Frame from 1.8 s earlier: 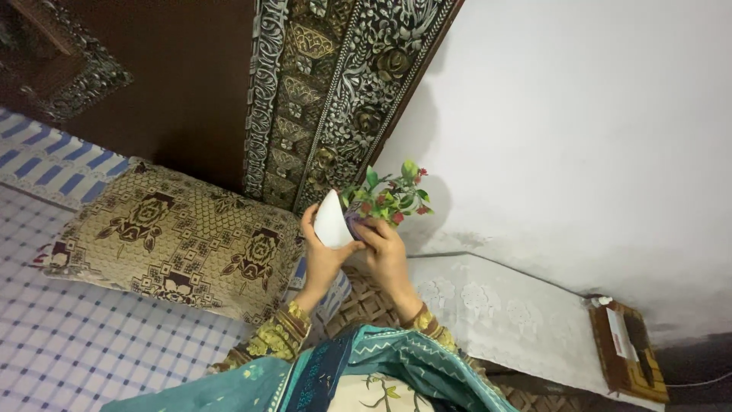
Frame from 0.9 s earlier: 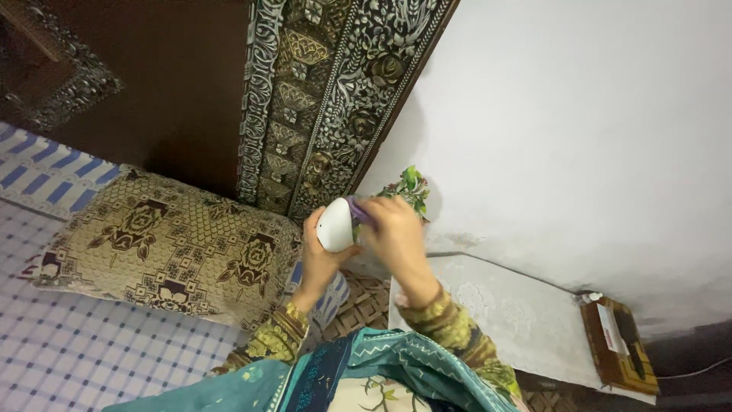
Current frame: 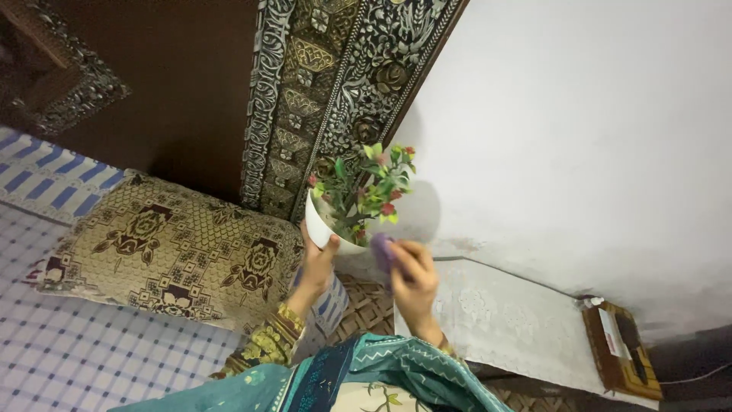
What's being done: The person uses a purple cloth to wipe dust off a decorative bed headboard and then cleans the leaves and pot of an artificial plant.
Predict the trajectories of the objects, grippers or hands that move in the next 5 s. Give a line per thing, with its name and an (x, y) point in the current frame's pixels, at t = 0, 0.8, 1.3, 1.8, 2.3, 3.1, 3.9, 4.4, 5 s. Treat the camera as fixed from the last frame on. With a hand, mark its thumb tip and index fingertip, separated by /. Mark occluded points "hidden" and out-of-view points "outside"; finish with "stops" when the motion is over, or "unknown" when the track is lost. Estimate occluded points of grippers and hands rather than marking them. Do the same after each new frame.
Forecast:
artificial plant in white pot: (353, 206) (356, 210) (348, 209) (360, 216) (357, 217) (355, 210) (337, 205) (321, 209) (196, 256)
purple cloth: (382, 252) (368, 223) (391, 241) (386, 246) (380, 245) (397, 206) (375, 232) (343, 237) (311, 242)
left hand: (335, 236)/(313, 214) (346, 240)/(318, 218) (334, 236)/(312, 221) (334, 238)/(322, 221) (325, 237)/(327, 227) (318, 228)/(334, 224) (300, 223)/(316, 220) (295, 235)/(272, 217) (206, 297)/(143, 304)
right hand: (403, 256)/(401, 240) (367, 240)/(354, 222) (391, 252)/(383, 235) (374, 230)/(374, 221) (366, 238)/(370, 236) (384, 205)/(405, 187) (381, 223)/(380, 213) (345, 228)/(338, 219) (312, 238)/(313, 214)

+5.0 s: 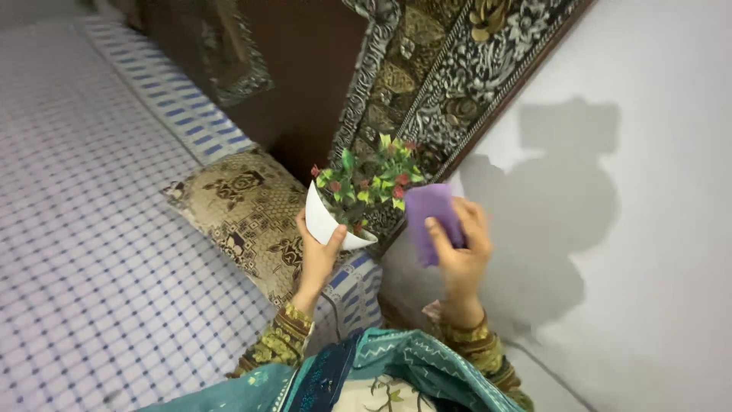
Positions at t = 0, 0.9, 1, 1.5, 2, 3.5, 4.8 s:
artificial plant in white pot: (356, 200) (279, 251) (265, 255) (177, 325) (61, 383) outside hidden
purple cloth: (431, 222) (327, 234) (348, 219) (190, 340) (61, 358) outside hidden
left hand: (344, 229)/(312, 210) (282, 288)/(245, 277) (265, 298)/(229, 289) (195, 352)/(145, 351) outside outside unknown
right hand: (434, 220)/(445, 202) (334, 230)/(331, 211) (352, 215)/(343, 197) (202, 331)/(164, 312) (43, 350)/(57, 324) outside unknown

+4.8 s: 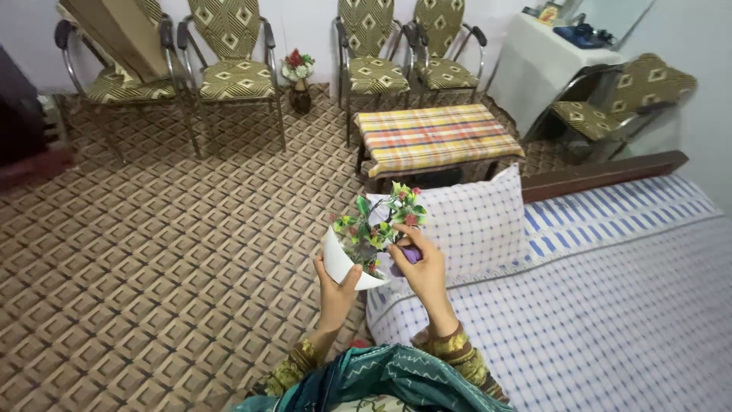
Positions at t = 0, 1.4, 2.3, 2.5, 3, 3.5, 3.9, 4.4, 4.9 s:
artificial plant in white pot: (368, 238) (362, 178) (355, 175) (356, 168) (372, 181) (391, 189) (392, 191) (390, 188) (385, 185)
purple cloth: (407, 256) (381, 198) (374, 203) (390, 219) (375, 238) (381, 241) (380, 240) (381, 239) (386, 241)
left hand: (357, 266)/(331, 249) (347, 198)/(326, 186) (340, 198)/(318, 179) (338, 196)/(319, 178) (347, 202)/(334, 174) (373, 168)/(373, 182) (376, 167)/(383, 167) (382, 175)/(380, 169) (353, 165)/(350, 155)
right hand: (390, 249)/(395, 228) (356, 194)/(375, 190) (360, 192)/(362, 195) (385, 198)/(387, 196) (382, 212)/(384, 197) (392, 219)/(403, 201) stops

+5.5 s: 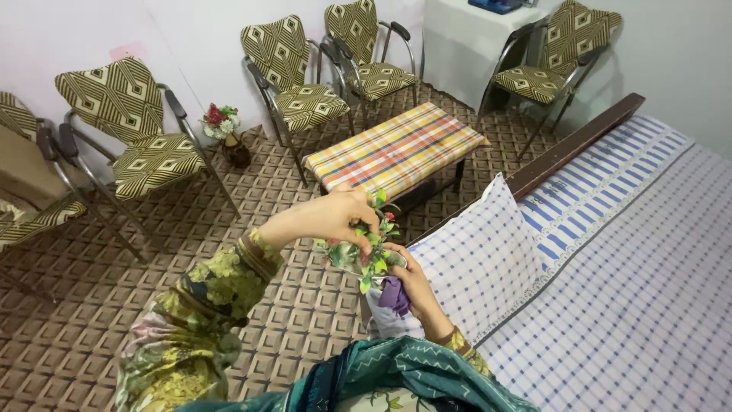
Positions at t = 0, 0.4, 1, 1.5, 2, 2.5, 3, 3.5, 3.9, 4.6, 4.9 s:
artificial plant in white pot: (366, 250) (370, 253) (373, 239) (376, 236) (371, 238) (362, 240) (360, 236) (373, 230) (374, 227) (364, 218) (348, 201)
purple cloth: (393, 295) (395, 295) (396, 294) (396, 293) (395, 293) (394, 295) (395, 294) (403, 290) (402, 289) (381, 279) (368, 261)
left hand: (365, 255)/(372, 239) (386, 242)/(371, 239) (363, 252)/(364, 228) (359, 247)/(368, 244) (357, 218)/(363, 214) (365, 203)/(367, 202) (358, 194)/(363, 192) (328, 214)/(336, 199) (340, 240)/(351, 235) (348, 241)/(350, 224) (351, 227)/(347, 215)
right hand: (389, 271)/(383, 247) (389, 271)/(384, 246) (391, 269)/(386, 243) (393, 266)/(388, 245) (391, 266)/(385, 244) (388, 268)/(381, 245) (388, 268)/(381, 246) (398, 260)/(389, 244) (396, 260)/(391, 243) (380, 251)/(374, 234) (369, 230)/(365, 214)

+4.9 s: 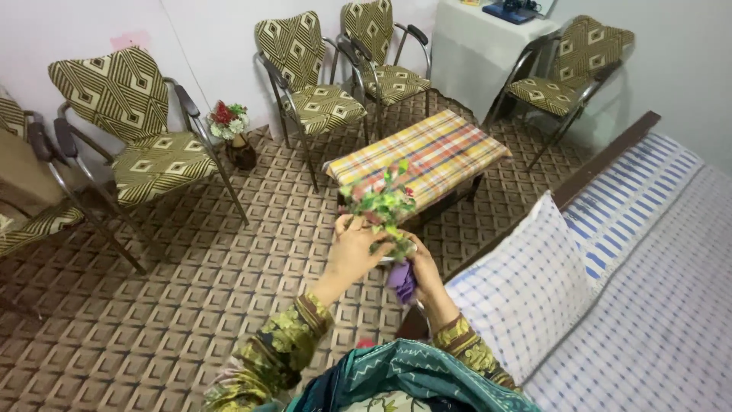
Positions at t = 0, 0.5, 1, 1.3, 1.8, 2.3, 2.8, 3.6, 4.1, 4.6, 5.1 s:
artificial plant in white pot: (380, 217) (369, 174) (359, 144) (361, 117) (376, 116) (380, 115) (385, 117) (391, 114) (389, 106) (395, 98) (390, 92)
purple cloth: (401, 282) (387, 229) (399, 171) (386, 154) (400, 145) (393, 149) (388, 147) (380, 142) (399, 139) (343, 109) (349, 114)
left hand: (391, 248)/(386, 235) (362, 193)/(358, 183) (359, 167)/(346, 155) (367, 145)/(343, 134) (365, 141)/(360, 132) (371, 145)/(359, 126) (373, 149)/(362, 126) (377, 146)/(362, 120) (381, 141)/(360, 112) (380, 137)/(359, 111) (375, 130)/(357, 111)
right hand: (403, 249)/(397, 231) (389, 202)/(387, 189) (417, 150)/(405, 157) (375, 163)/(388, 157) (402, 152)/(414, 139) (394, 151)/(398, 141) (391, 150)/(385, 138) (382, 146)/(377, 130) (397, 144)/(401, 128) (351, 117)/(343, 97) (355, 113)/(351, 103)

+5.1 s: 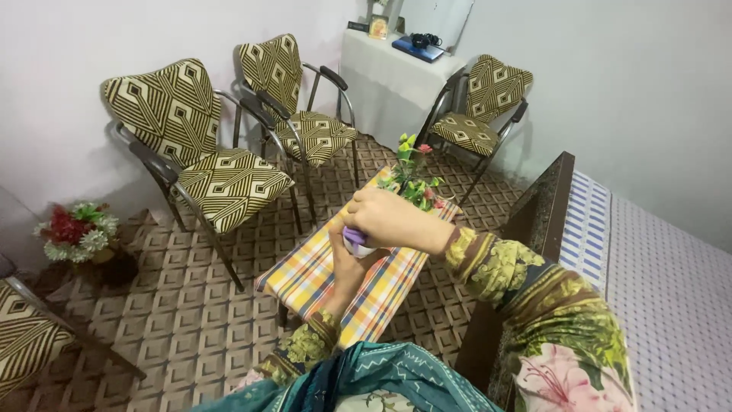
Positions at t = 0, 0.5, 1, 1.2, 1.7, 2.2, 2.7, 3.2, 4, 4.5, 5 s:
artificial plant in white pot: (400, 195) (386, 209) (387, 203) (387, 205) (374, 200) (369, 198) (378, 205) (373, 204) (363, 199) stops
purple cloth: (355, 237) (417, 139) (459, 162) (472, 204) (463, 220) (441, 222) (429, 212) (430, 217) (374, 208) (367, 219) (375, 211)
left hand: (388, 248)/(353, 220) (384, 250)/(347, 219) (380, 249)/(348, 219) (379, 250)/(348, 219) (376, 246)/(344, 217) (364, 244)/(332, 216) (380, 253)/(345, 223) (379, 249)/(344, 221) (374, 252)/(340, 223) (369, 251)/(331, 222) (367, 250)/(325, 220)
right hand: (362, 234)/(356, 222) (406, 167)/(407, 134) (460, 166)/(455, 149) (493, 201)/(496, 185) (459, 233)/(460, 222) (439, 223)/(444, 209) (416, 208)/(419, 200) (413, 218)/(417, 215) (387, 231)/(381, 216) (379, 234)/(373, 222) (380, 234)/(375, 215)

